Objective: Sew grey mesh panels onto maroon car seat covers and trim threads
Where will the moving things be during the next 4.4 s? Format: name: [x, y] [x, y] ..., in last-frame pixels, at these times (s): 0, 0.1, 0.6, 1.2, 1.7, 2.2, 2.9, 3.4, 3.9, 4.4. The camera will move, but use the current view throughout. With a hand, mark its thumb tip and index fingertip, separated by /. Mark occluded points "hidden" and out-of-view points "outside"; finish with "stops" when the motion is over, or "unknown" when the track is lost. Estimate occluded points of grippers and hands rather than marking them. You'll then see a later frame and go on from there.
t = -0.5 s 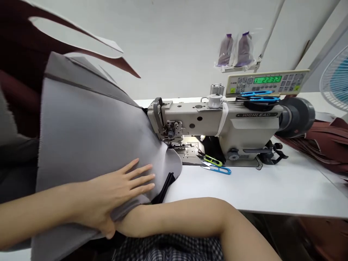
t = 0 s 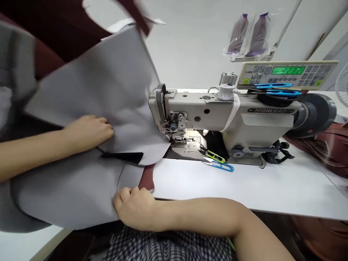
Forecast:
maroon car seat cover with grey mesh panel: [90, 109] [93, 121] [95, 118] [94, 131] [105, 132] [109, 137] [115, 139] [116, 139] [119, 137] [112, 136]
left hand: [103, 134]/[104, 141] [115, 140]/[107, 144] [126, 165]/[135, 168] [151, 167]/[156, 165] [154, 153]/[161, 155] [157, 163]/[162, 164] [159, 160]/[165, 160] [158, 158]/[164, 159] [159, 152]/[160, 156] [159, 152]/[161, 156]
right hand: [120, 207]/[119, 198] [125, 207]/[122, 199] [140, 194]/[139, 186] [157, 200]/[154, 192] [142, 185]/[138, 185] [155, 188]/[145, 188] [160, 181]/[153, 181] [162, 178]/[154, 177] [165, 171]/[157, 171] [168, 169]/[158, 165]

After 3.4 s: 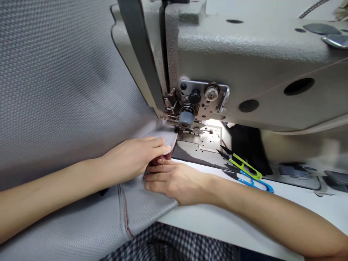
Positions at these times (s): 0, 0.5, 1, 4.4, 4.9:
maroon car seat cover with grey mesh panel: [71, 127] [76, 124] [61, 120] hidden [32, 139]
left hand: [155, 158]/[165, 158] [157, 148]/[158, 156] [157, 149]/[160, 155] unknown
right hand: [159, 193]/[147, 189] [164, 181]/[154, 178] [170, 178]/[155, 170] [160, 173]/[149, 153] [154, 197]/[146, 194]

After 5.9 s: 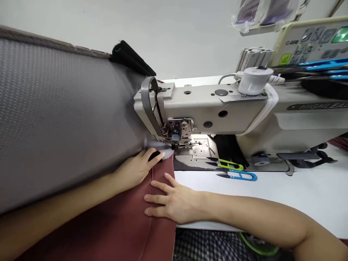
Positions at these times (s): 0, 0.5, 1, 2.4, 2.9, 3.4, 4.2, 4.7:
maroon car seat cover with grey mesh panel: [82, 152] [91, 151] [101, 153] [98, 174] [76, 182] [94, 174] [104, 165] [107, 160]
left hand: [145, 165]/[162, 154] [149, 162]/[166, 157] [159, 163]/[168, 159] unknown
right hand: [160, 214]/[146, 214] [163, 192]/[154, 184] [168, 191]/[159, 182] [164, 194]/[155, 174] [161, 197]/[160, 187] [159, 195]/[158, 196] [153, 212]/[146, 207] [155, 209]/[154, 205]

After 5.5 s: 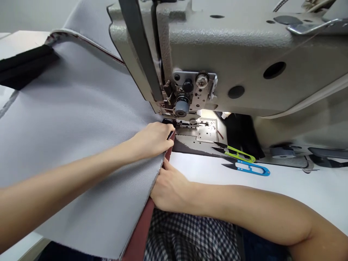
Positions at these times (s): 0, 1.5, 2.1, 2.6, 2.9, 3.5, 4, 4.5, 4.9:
maroon car seat cover with grey mesh panel: [87, 130] [76, 148] [85, 137] [89, 130] [88, 130] [91, 122] [94, 128] [93, 130] [89, 130]
left hand: [170, 140]/[173, 138] [171, 165]/[175, 152] [155, 157]/[165, 157] [159, 159]/[168, 154] [159, 155]/[170, 150] [165, 142]/[172, 137] [164, 142]/[173, 137] [164, 140]/[173, 136] [168, 151]/[167, 146]
right hand: [149, 191]/[151, 193] [130, 208]/[123, 202] [130, 211]/[119, 198] [137, 214]/[135, 212] [145, 207]/[143, 206] [152, 190]/[150, 188] [152, 198]/[154, 200] [152, 189]/[151, 195] unknown

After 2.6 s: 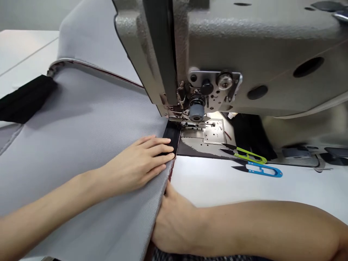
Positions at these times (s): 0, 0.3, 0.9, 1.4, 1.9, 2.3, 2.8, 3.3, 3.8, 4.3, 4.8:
maroon car seat cover with grey mesh panel: [90, 138] [89, 137] [91, 128] [95, 135] [93, 137] [90, 138] [95, 137] [89, 140] [94, 134] [92, 129] [86, 130]
left hand: [167, 165]/[176, 159] [167, 161]/[177, 155] [172, 146]/[178, 140] [170, 146]/[180, 141] [170, 144]/[179, 139] [175, 156]/[174, 151] [184, 157]/[177, 145] [178, 156]/[179, 141] [176, 152]/[178, 139] [178, 146]/[179, 138] [149, 194]/[163, 181]
right hand: [146, 224]/[143, 222] [153, 216]/[151, 215] [160, 197]/[158, 195] [160, 206]/[162, 207] [159, 196]/[158, 201] unknown

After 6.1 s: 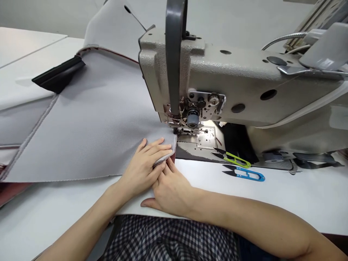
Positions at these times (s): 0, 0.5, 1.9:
maroon car seat cover with grey mesh panel: [103, 116] [104, 108] [108, 90]
left hand: [161, 161]/[173, 152] [170, 152]/[174, 144] [162, 135]/[169, 139]
right hand: [139, 207]/[149, 171] [138, 189]/[149, 162] [136, 156]/[147, 142]

